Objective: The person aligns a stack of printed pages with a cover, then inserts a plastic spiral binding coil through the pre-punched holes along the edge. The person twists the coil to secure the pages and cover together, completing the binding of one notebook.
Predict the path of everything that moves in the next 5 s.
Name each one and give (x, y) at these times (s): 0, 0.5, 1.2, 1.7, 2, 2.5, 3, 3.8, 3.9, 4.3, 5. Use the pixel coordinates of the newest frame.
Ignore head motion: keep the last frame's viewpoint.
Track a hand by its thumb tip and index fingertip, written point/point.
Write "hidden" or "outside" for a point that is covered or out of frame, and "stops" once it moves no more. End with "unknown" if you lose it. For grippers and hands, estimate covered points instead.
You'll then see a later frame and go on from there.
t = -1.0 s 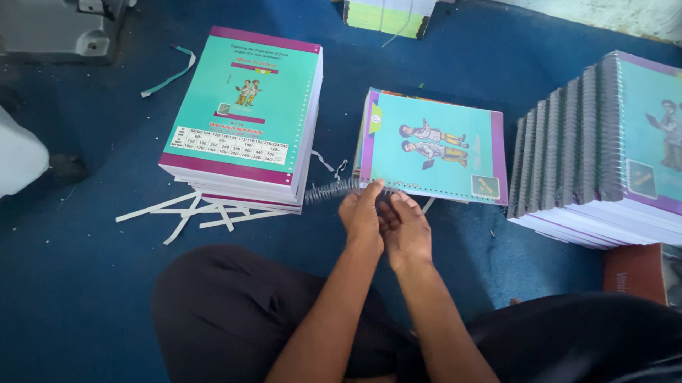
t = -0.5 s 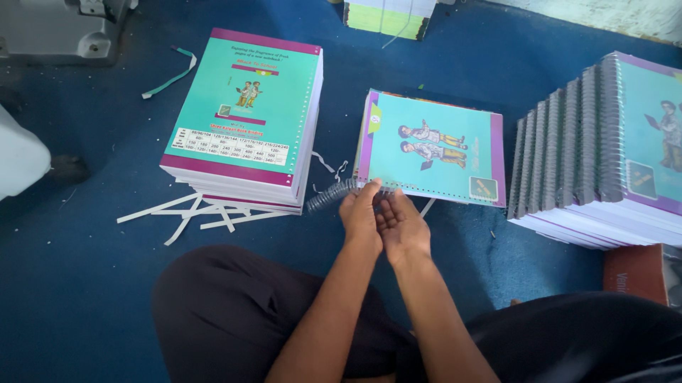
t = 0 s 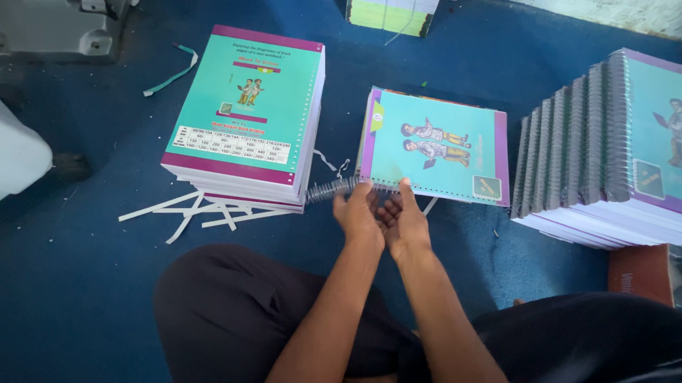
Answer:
left hand: (366, 182)/(355, 180) (359, 172)/(359, 184) (360, 173)/(358, 184) (368, 178)/(349, 183) (365, 178)/(360, 182) (371, 175)/(363, 185) (363, 194)/(365, 196) (361, 195)/(368, 189) (362, 195)/(365, 186) (367, 175)/(370, 187) (367, 184)/(363, 181)
right hand: (407, 183)/(391, 197) (407, 187)/(393, 186) (391, 188)/(392, 182) (392, 188)/(392, 182) (394, 183)/(391, 185) (391, 189)/(386, 186) (401, 190)/(394, 190) (408, 192)/(402, 190) (409, 191)/(403, 191) (412, 189)/(394, 193) (414, 181)/(392, 195)

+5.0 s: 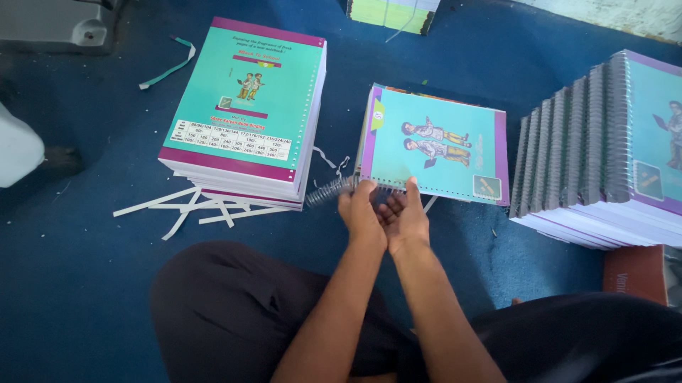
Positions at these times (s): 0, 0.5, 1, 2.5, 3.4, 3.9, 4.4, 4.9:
left hand: (367, 181)/(363, 178) (370, 173)/(369, 180) (373, 174)/(363, 177) (370, 177)/(353, 181) (370, 171)/(379, 185) (375, 172)/(376, 186) (374, 171)/(376, 188) (368, 175)/(372, 179)
right hand: (415, 180)/(392, 193) (403, 188)/(404, 181) (403, 186)/(400, 183) (395, 184)/(395, 181) (401, 189)/(391, 188) (409, 186)/(401, 190) (409, 195)/(408, 194) (415, 188)/(407, 191)

